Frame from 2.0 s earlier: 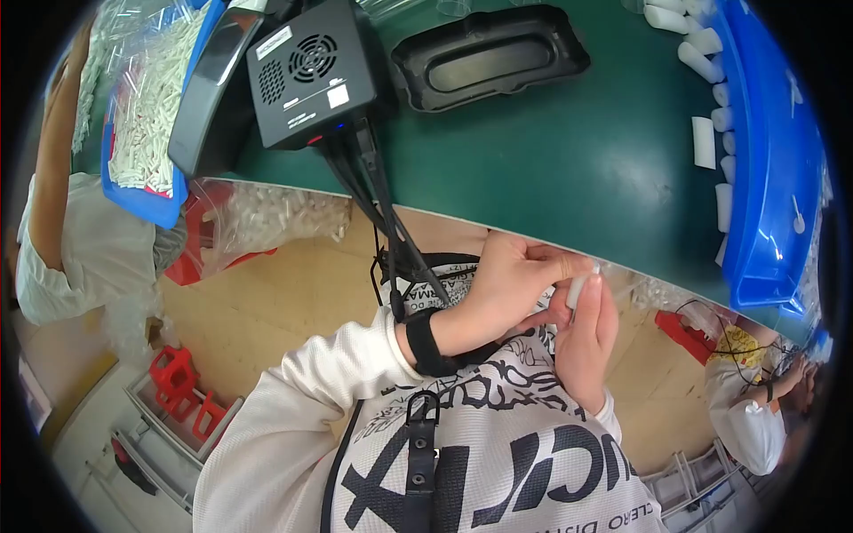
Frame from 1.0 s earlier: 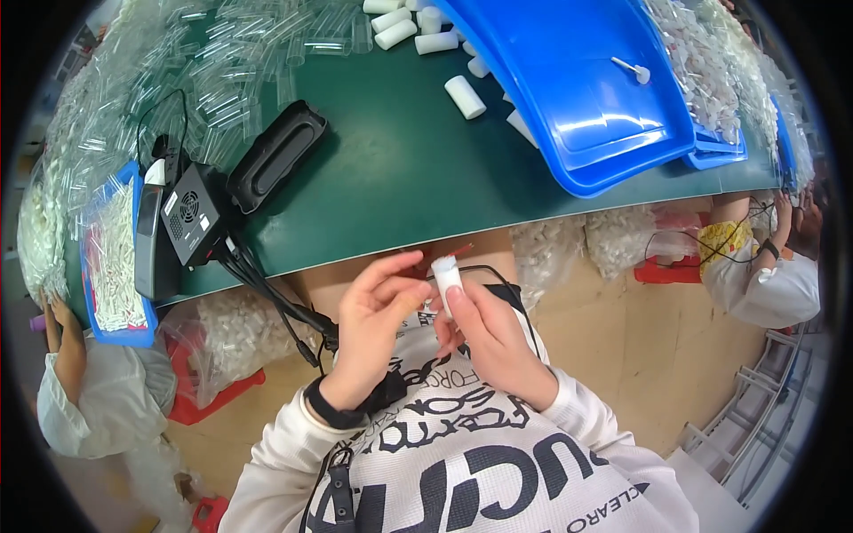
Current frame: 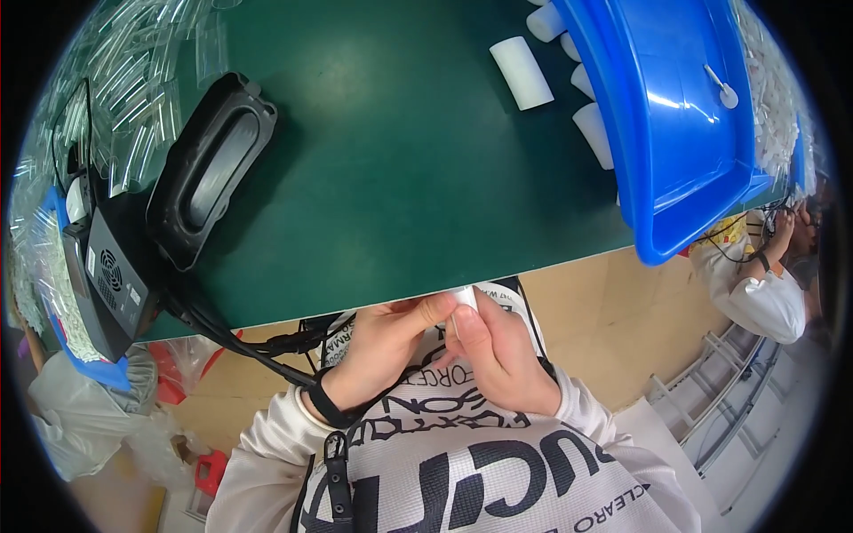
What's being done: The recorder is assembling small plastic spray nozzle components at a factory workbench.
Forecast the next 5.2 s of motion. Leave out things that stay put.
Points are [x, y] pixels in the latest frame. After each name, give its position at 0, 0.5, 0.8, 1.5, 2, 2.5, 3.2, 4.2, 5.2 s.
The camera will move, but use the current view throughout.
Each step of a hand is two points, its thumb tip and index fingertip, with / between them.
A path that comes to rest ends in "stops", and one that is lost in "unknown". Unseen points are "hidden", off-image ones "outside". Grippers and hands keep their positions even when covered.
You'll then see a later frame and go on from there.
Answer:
white cylindrical nozzle assembly: [464, 301] [462, 346] [482, 393] [484, 374] [494, 339] hidden hidden hidden hidden
white cylindrical nozzle assembly: hidden hidden hidden hidden hidden hidden hidden [544, 224] [554, 359]
left hand: [441, 293]/[451, 283] [442, 334]/[456, 295] [476, 401]/[484, 338] [479, 377]/[486, 308] [473, 337]/[475, 301] [437, 292]/[434, 261] [433, 296]/[434, 269] [451, 295]/[453, 271] [551, 380]/[572, 352]
right hand: [462, 311]/[439, 298] [480, 382]/[485, 360] [477, 422]/[492, 410] [484, 392]/[503, 391] [503, 380]/[505, 327] [524, 212]/[530, 207] [517, 191]/[528, 182] [531, 240]/[542, 223] [556, 349]/[556, 338]

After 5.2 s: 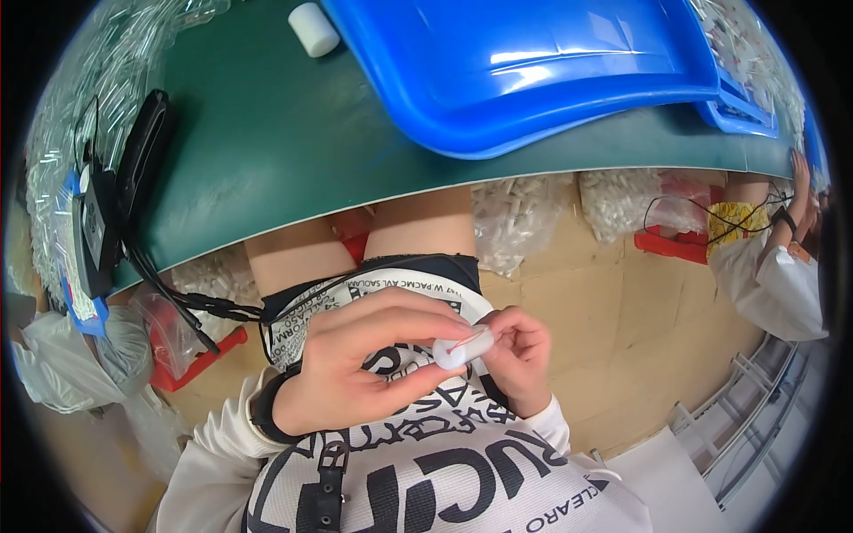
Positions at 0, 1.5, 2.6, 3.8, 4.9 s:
white cylindrical nozzle assembly: [462, 348] [439, 310] [375, 329] [354, 299] [527, 215]
left hand: [445, 370]/[458, 330] [423, 325]/[422, 300] [212, 278]/[206, 274] [152, 352]/[152, 325] [201, 360]/[207, 351]
right hand: [481, 342]/[482, 328] [480, 323]/[464, 312] [374, 345]/[378, 318] [358, 315]/[354, 291] [516, 217]/[525, 216]

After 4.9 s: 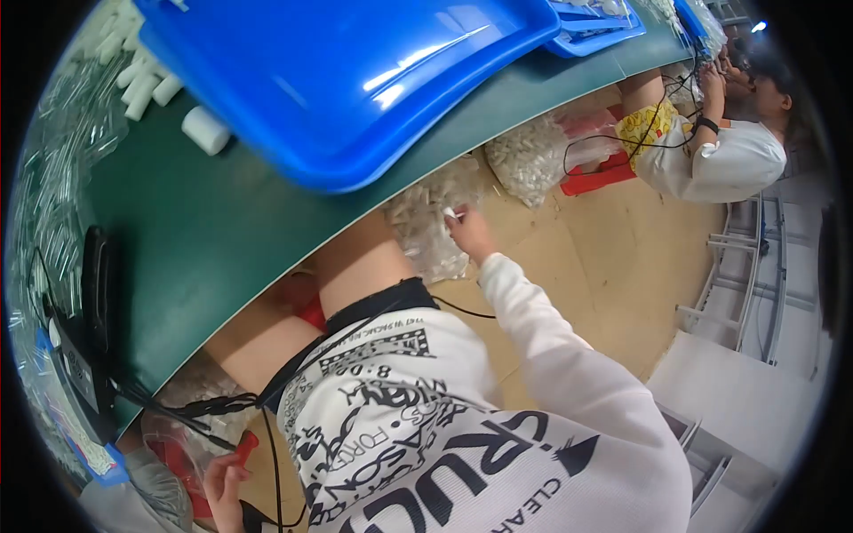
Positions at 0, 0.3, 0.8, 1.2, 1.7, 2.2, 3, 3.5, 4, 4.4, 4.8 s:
white cylindrical nozzle assembly: hidden hidden hidden [452, 216] [435, 297] [422, 363] hidden hidden hidden hidden hidden
left hand: [224, 468]/[225, 459] [261, 480]/[260, 473] [308, 457]/[296, 450] [314, 420]/[301, 411] [391, 317]/[391, 288] [396, 377]/[393, 354] [350, 350]/[349, 341] [356, 334]/[356, 327] [352, 337]/[354, 329] [341, 337]/[344, 332] [337, 342]/[337, 334]
right hand: [443, 222]/[452, 218] [432, 219]/[432, 208] [411, 213]/[414, 200] [461, 224]/[457, 210] [452, 315]/[440, 281] [448, 367]/[427, 343] [437, 211]/[437, 199] [445, 200]/[444, 190] [471, 205]/[470, 206] unknown

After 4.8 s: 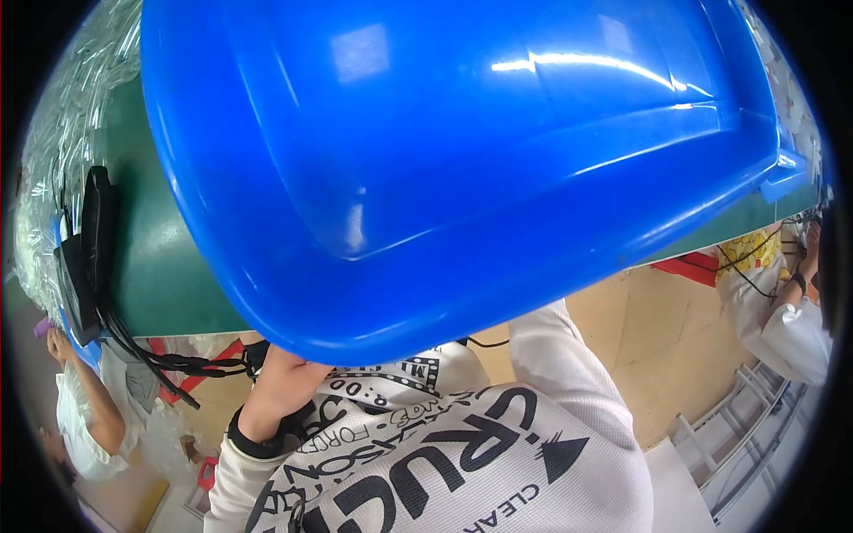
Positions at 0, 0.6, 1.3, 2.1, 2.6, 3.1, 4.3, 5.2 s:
left hand: [341, 345]/[345, 335] [347, 338]/[353, 331] [325, 339]/[331, 330] [328, 337]/[333, 330] [342, 333]/[346, 325] [351, 332]/[355, 323] [346, 331]/[351, 323] [348, 317]/[357, 312]
right hand: [500, 199]/[510, 191] [525, 209]/[536, 203] [507, 209]/[517, 203] [501, 205]/[510, 200] [495, 190]/[505, 186] [529, 186]/[538, 184] [523, 211]/[541, 204] [518, 230]/[528, 231]

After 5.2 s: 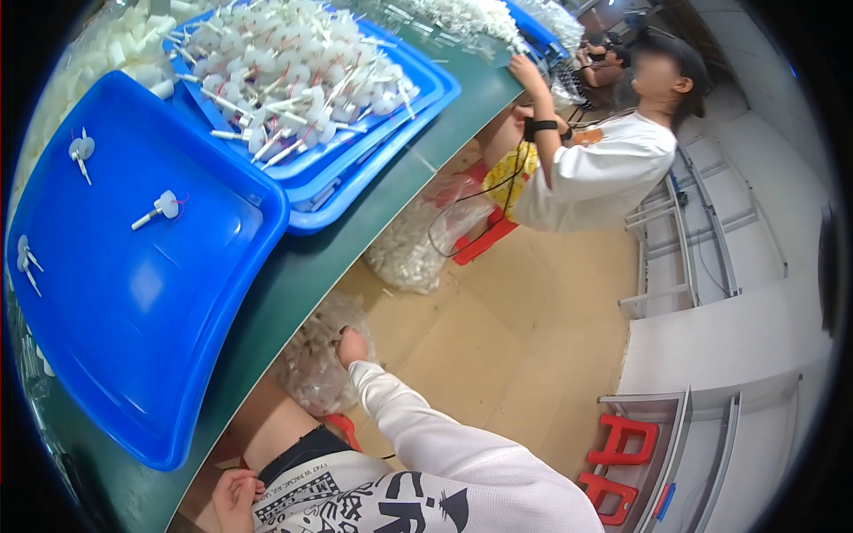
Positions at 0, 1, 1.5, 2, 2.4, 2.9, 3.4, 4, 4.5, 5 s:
white cylindrical nozzle assembly: hidden [371, 327] [444, 268] [461, 249] [462, 251] [459, 254] [457, 256] [453, 262] [595, 75] [595, 75]
left hand: [248, 480]/[253, 475] [236, 485]/[240, 480] [229, 484]/[233, 479] unknown
right hand: [335, 341]/[343, 335] [396, 315]/[385, 303] [442, 265]/[471, 244] [454, 247]/[475, 241] [454, 249]/[474, 245] [453, 251]/[472, 245] [451, 252]/[460, 245] [448, 256]/[454, 250] [378, 303]/[377, 302] [336, 342]/[343, 331]

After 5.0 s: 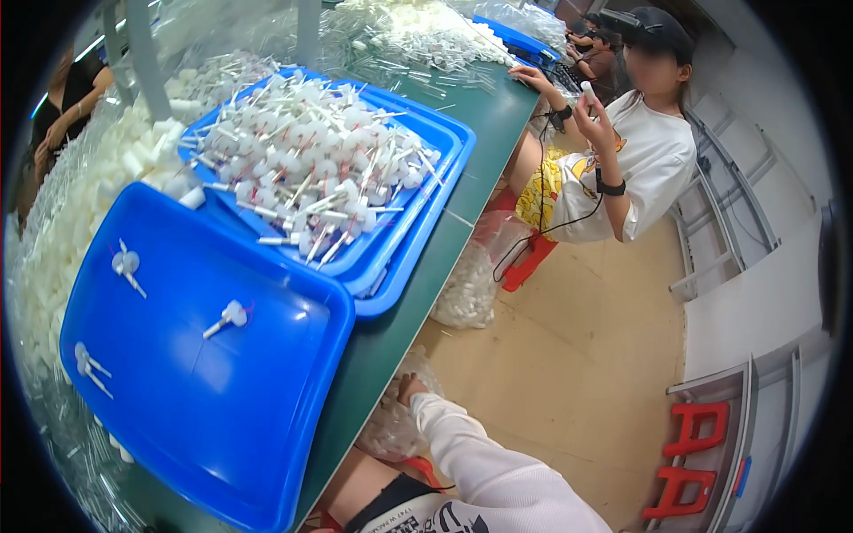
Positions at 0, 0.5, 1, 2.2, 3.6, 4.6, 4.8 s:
white cylindrical nozzle assembly: hidden hidden hidden [403, 400] [427, 461] [398, 450] [403, 445]
left hand: outside/[331, 532] [323, 532]/[329, 529] [317, 527]/[325, 523] outside [414, 460]/[422, 444] [396, 452]/[394, 441] [403, 453]/[396, 443]
right hand: [397, 393]/[402, 382] [376, 405]/[380, 387] [384, 389]/[392, 378] [409, 399]/[401, 390] [446, 477]/[434, 435] [424, 484]/[422, 445] [431, 481]/[421, 443]

